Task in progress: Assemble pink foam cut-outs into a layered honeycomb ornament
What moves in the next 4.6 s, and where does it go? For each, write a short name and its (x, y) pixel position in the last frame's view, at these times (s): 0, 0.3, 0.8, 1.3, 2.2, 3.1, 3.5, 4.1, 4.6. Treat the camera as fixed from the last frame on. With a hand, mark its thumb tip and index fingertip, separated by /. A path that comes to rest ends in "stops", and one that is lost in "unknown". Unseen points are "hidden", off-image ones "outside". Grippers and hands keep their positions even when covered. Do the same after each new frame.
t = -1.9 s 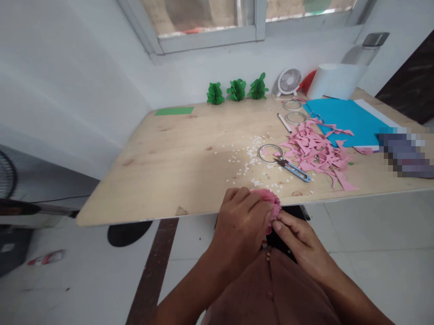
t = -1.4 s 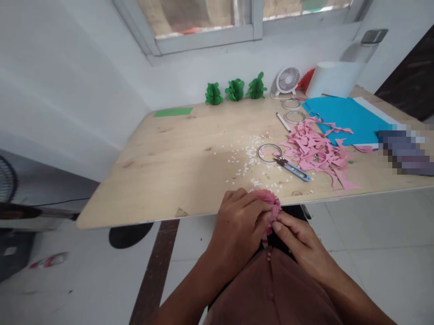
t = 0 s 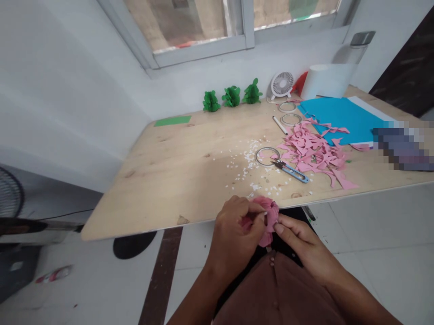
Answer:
pink layered honeycomb ornament: (267, 217) (260, 221) (259, 225) (261, 224) (264, 226) (266, 227) (266, 230) stops
left hand: (258, 213)/(265, 219) (238, 194)/(244, 191) (258, 211)/(260, 194) (267, 217)/(266, 198) (269, 217)/(268, 204) (265, 220)/(263, 203) (266, 217)/(264, 207) stops
right hand: (273, 224)/(260, 232) (274, 223)/(260, 224) (274, 225)/(258, 219) (273, 223)/(258, 215) (270, 223)/(257, 217) (271, 222)/(259, 213) (271, 220)/(258, 217) (270, 222)/(260, 227) (271, 219)/(259, 223)

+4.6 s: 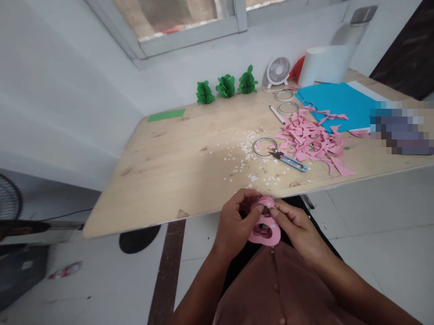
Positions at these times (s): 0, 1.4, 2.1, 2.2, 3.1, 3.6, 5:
left hand: (264, 206)/(263, 198) (266, 207)/(272, 208) (266, 207)/(272, 206) (266, 206)/(272, 206) (265, 205)/(271, 206) (262, 201)/(267, 205) (254, 202)/(255, 192)
right hand: (269, 208)/(258, 212) (270, 215)/(261, 217) (272, 212)/(263, 217) (271, 212)/(264, 219) (270, 210)/(266, 222) (272, 209)/(265, 218) (272, 203)/(264, 213)

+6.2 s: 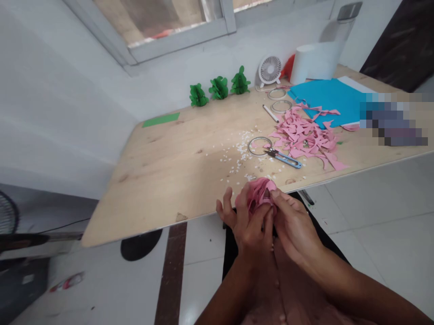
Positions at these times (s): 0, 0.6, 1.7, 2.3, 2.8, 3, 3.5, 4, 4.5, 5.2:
pink layered honeycomb ornament: (261, 196) (259, 196) (258, 215) (259, 223) (255, 226) (253, 230) (260, 227) (248, 211) (245, 205) (249, 205)
left hand: (266, 208)/(271, 208) (265, 209)/(268, 211) (255, 202)/(257, 185) (261, 205)/(260, 192) (262, 205)/(260, 196) (257, 203)/(259, 192) (259, 212)/(256, 190) (245, 197)/(237, 185) (241, 191)/(234, 182) (245, 193)/(236, 185)
right hand: (270, 191)/(266, 192) (270, 192)/(266, 195) (266, 199)/(255, 207) (263, 207)/(263, 229) (262, 216)/(265, 234) (260, 216)/(259, 233) (264, 210)/(253, 218) (262, 216)/(254, 204) (258, 224)/(255, 204) (263, 220)/(255, 204)

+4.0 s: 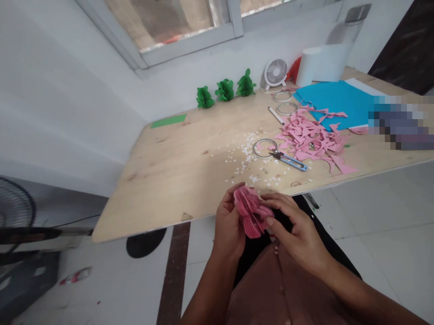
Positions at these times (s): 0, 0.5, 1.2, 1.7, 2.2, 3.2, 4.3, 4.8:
pink layered honeycomb ornament: (253, 212) (250, 206) (255, 206) (260, 208) (263, 207) (261, 223) (262, 241) (284, 225)
left hand: (250, 199)/(242, 186) (247, 192)/(239, 183) (251, 194)/(242, 186) (258, 197)/(250, 188) (255, 199)/(250, 186) (251, 203)/(256, 186) (257, 212)/(266, 194) (274, 204)/(272, 185)
right hand: (267, 218)/(260, 206) (264, 225)/(260, 206) (268, 222)/(261, 205) (271, 212)/(267, 213) (269, 214)/(265, 203) (279, 209)/(271, 203) (279, 229)/(271, 232) (288, 208)/(281, 211)

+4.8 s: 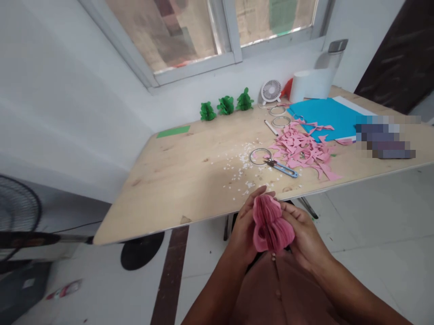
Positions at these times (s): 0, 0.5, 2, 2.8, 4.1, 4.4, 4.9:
pink layered honeycomb ornament: (271, 224) (271, 214) (252, 185) (253, 188) (253, 189) stops
left hand: (263, 205)/(263, 189) (272, 208)/(260, 187) (246, 177)/(250, 172) (248, 180)/(252, 176) (247, 179)/(252, 175) (248, 180)/(251, 177) (247, 180)/(250, 180)
right hand: (274, 207)/(269, 212) (277, 205)/(271, 208) (256, 179)/(252, 183) (254, 179)/(249, 178) stops

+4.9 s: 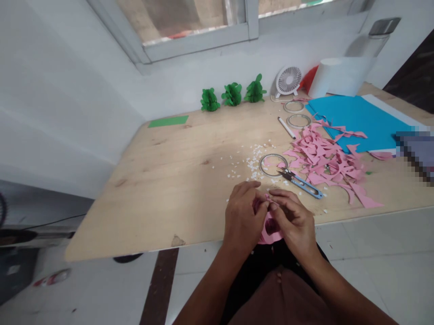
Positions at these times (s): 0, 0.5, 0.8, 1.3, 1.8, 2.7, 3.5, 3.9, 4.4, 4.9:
pink layered honeycomb ornament: (270, 220) (273, 216) (265, 217) (269, 222) (264, 217) (261, 220) (264, 220) (264, 214) stops
left hand: (262, 202)/(267, 203) (263, 209)/(269, 212) (246, 201)/(243, 189) (268, 208)/(264, 196) (267, 208)/(265, 194) (265, 202)/(257, 185) (259, 204)/(247, 179) (253, 196)/(243, 176) (252, 195)/(247, 178) (249, 195)/(248, 179)
right hand: (273, 204)/(266, 200) (274, 201)/(269, 203) (274, 202)/(268, 205) (273, 205)/(266, 201) (268, 223)/(264, 202) (267, 225)/(259, 209) (265, 226)/(256, 211) (276, 231)/(269, 215) (280, 224)/(275, 217) (278, 224)/(270, 216)

